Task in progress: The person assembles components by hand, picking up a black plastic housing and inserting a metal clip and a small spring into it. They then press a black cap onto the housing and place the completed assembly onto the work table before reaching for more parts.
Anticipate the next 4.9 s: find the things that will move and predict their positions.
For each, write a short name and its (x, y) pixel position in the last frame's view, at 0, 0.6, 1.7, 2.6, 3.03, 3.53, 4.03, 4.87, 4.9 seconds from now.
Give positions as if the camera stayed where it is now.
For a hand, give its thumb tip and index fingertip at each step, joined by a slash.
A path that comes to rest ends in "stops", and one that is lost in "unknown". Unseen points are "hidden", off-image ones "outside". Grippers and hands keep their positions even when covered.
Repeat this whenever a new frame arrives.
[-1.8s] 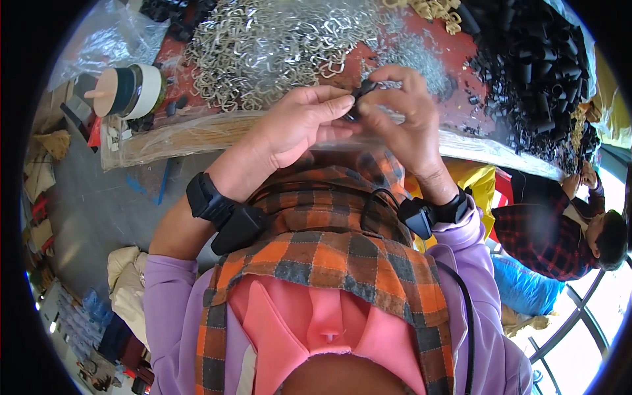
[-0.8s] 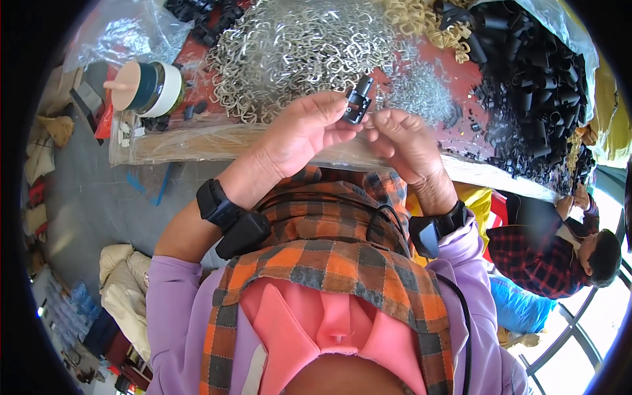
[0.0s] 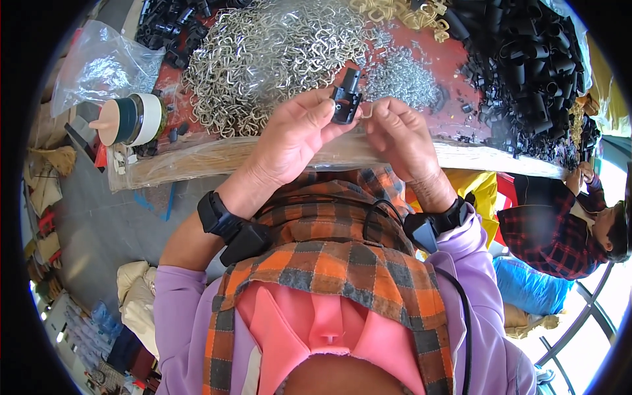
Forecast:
black plastic housing: (347, 98) (350, 111) (361, 125) (361, 127) (354, 122) (377, 123) (368, 118) (374, 119) (374, 120)
beige plastic clip: hidden hidden hidden hidden hidden (391, 123) (368, 128) (372, 127) (373, 128)
left hand: (328, 105)/(347, 94) (329, 114)/(350, 103) (342, 125)/(359, 125) (350, 133)/(359, 133) (343, 128)/(353, 128) (366, 131)/(375, 128) (356, 129)/(363, 126) (361, 123)/(372, 124) (362, 124)/(373, 124)
right hand: (378, 110)/(369, 114) (374, 117)/(372, 117) (373, 135)/(381, 134) (444, 59)/(445, 48) (449, 61)/(451, 66) (408, 121)/(396, 123) (381, 127)/(381, 122) (450, 114)/(442, 105) (441, 116)/(432, 108)

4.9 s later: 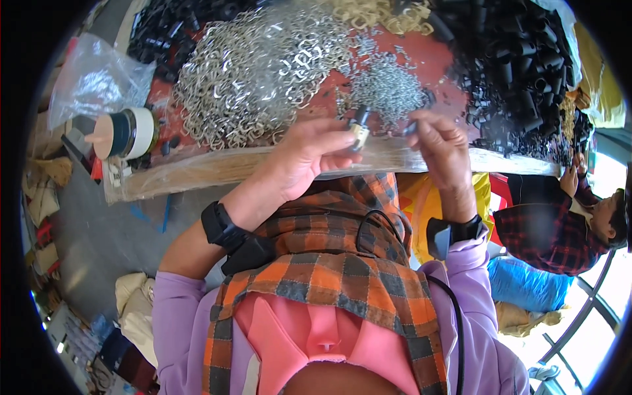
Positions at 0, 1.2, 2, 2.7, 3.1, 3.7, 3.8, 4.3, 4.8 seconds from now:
black plastic housing: (359, 127) (378, 139) (351, 140) (348, 137) (339, 140) (339, 139) (338, 139) (346, 137) (367, 157)
beige plastic clip: (358, 135) (374, 144) (346, 146) (344, 144) (331, 146) (332, 145) (331, 145) (337, 140) (362, 155)
small black cap: (410, 128) (383, 140) hidden hidden hidden hidden hidden hidden hidden
black cylindrical sleeve: hidden hidden hidden hidden hidden (488, 91) (496, 90) (471, 113) (399, 165)
left hand: (346, 132)/(358, 132) (362, 142)/(373, 138) (338, 138)/(349, 144) (337, 136)/(348, 129) (325, 134)/(337, 129) (326, 136)/(340, 129) (324, 134)/(338, 127) (328, 133)/(344, 123) (363, 152)/(367, 142)
right hand: (426, 120)/(418, 112) (376, 150)/(386, 130) (466, 111)/(478, 105) (517, 97)/(528, 98) (522, 101)/(533, 104) (501, 84)/(488, 76) (509, 87)/(494, 78) (497, 111)/(476, 91) (423, 149)/(393, 145)

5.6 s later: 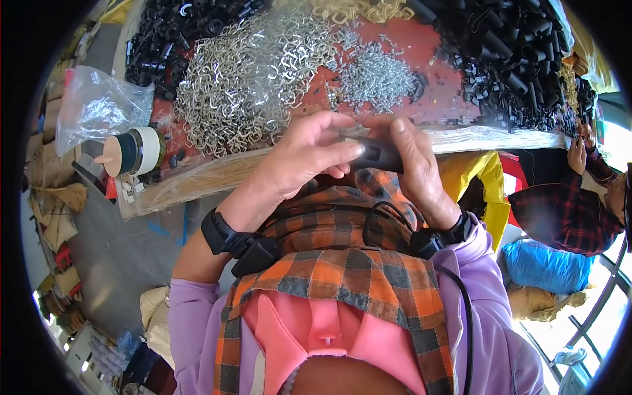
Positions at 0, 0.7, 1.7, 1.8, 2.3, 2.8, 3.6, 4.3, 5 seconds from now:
black plastic housing: hidden hidden (178, 53) (176, 52) (173, 54) (211, 46) (292, 109) (288, 112) (289, 114)
black cylindrical sleeve: (377, 154) (466, 159) hidden hidden hidden hidden hidden hidden hidden
small black cap: hidden hidden hidden hidden hidden hidden (545, 86) (545, 99) hidden
left hand: (360, 147)/(360, 134) (353, 123)/(342, 97) (180, 62)/(177, 60) (178, 61)/(172, 63) (174, 68)/(163, 71) (214, 69)/(207, 70) (293, 126)/(290, 124) stops
right hand: (397, 123)/(368, 125) (470, 159)/(461, 127) (452, 114)/(456, 108) (448, 111)/(451, 106) (443, 110)/(447, 106) (453, 114)/(456, 111) (548, 91)/(544, 89) (550, 111)/(548, 107) (561, 131)/(560, 132)

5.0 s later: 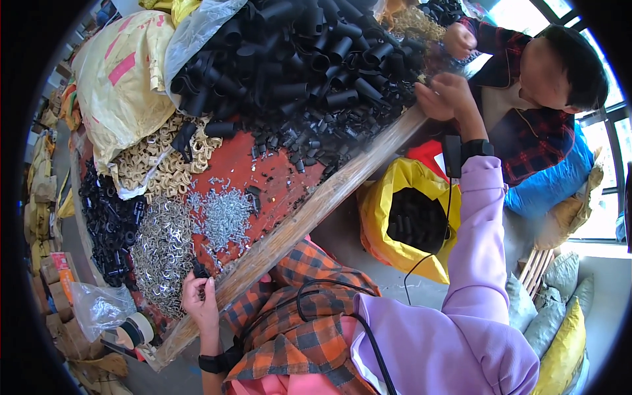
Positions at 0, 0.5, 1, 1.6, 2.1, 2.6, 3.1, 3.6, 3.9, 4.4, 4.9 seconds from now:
black plastic housing: (200, 274) (201, 275) (201, 272) (193, 271) (190, 285) (188, 290) (190, 286) (190, 288) (190, 288) (201, 271) (208, 261)
left hand: (208, 282)/(205, 282) (208, 282)/(205, 282) (209, 282)/(206, 283) (201, 282)/(189, 277) (199, 288)/(188, 276) (197, 292)/(193, 283) (189, 295)/(190, 278) (188, 297)/(192, 284) (188, 297)/(193, 285) (212, 273)/(211, 264) (218, 257)/(219, 256)
right hand: (430, 82)/(432, 83) (427, 76)/(432, 78) (431, 74)/(435, 77) (394, 107)/(397, 107) (270, 207)/(267, 200) (255, 207)/(253, 201) (219, 224)/(215, 218) (210, 241)/(209, 237) (211, 238)/(207, 235) (216, 259)/(211, 255) (222, 259)/(215, 247)

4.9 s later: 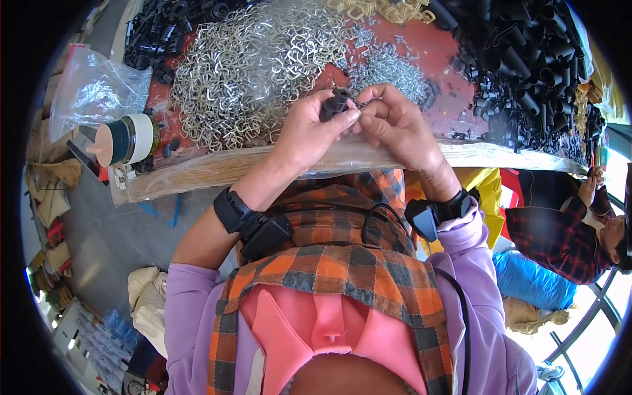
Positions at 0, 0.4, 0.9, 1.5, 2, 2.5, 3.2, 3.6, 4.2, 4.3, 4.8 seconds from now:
black plastic housing: (334, 106) (329, 101) (325, 100) (326, 100) (339, 104) (347, 115) (335, 117) (325, 119) (288, 123) (283, 124) (270, 109)
left hand: (357, 112)/(354, 112) (352, 103)/(349, 103) (351, 106)/(348, 106) (352, 104)/(348, 106) (329, 95)/(348, 90) (335, 111)/(352, 107) (322, 123)/(338, 120) (310, 126)/(326, 123) (272, 129)/(291, 125) (266, 130)/(286, 125) (258, 120)/(274, 113)
right hand: (364, 119)/(359, 99) (360, 115)/(360, 101) (358, 113)/(353, 114) (357, 113)/(355, 111) (369, 111)/(363, 113) (358, 127)/(359, 123) (345, 138)/(343, 130) (335, 164)/(328, 135) (318, 98)/(310, 82) (314, 96)/(306, 84) (315, 79)/(308, 81)

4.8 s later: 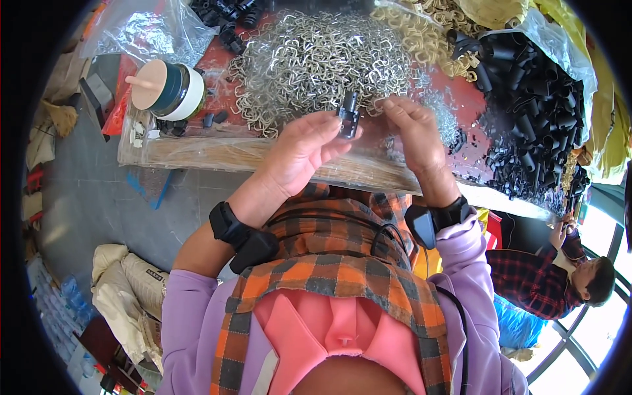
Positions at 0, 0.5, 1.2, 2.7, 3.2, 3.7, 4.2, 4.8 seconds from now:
black plastic housing: (348, 116) (357, 105) (342, 108) hidden (352, 117) (365, 119) (383, 135) (384, 139)
silver metal clip: (376, 106) (370, 112) (361, 123) (361, 127) (367, 135) (380, 131) hidden hidden
left hand: (336, 122)/(348, 120) (341, 112)/(354, 104) (326, 109)/(340, 103) unknown
right hand: (386, 103)/(375, 102) (374, 115)/(363, 116) (368, 121)/(369, 122) (371, 124)/(366, 131) (376, 129)/(375, 131) (390, 131)/(386, 131) (399, 145)/(402, 143) (395, 153)/(400, 151)

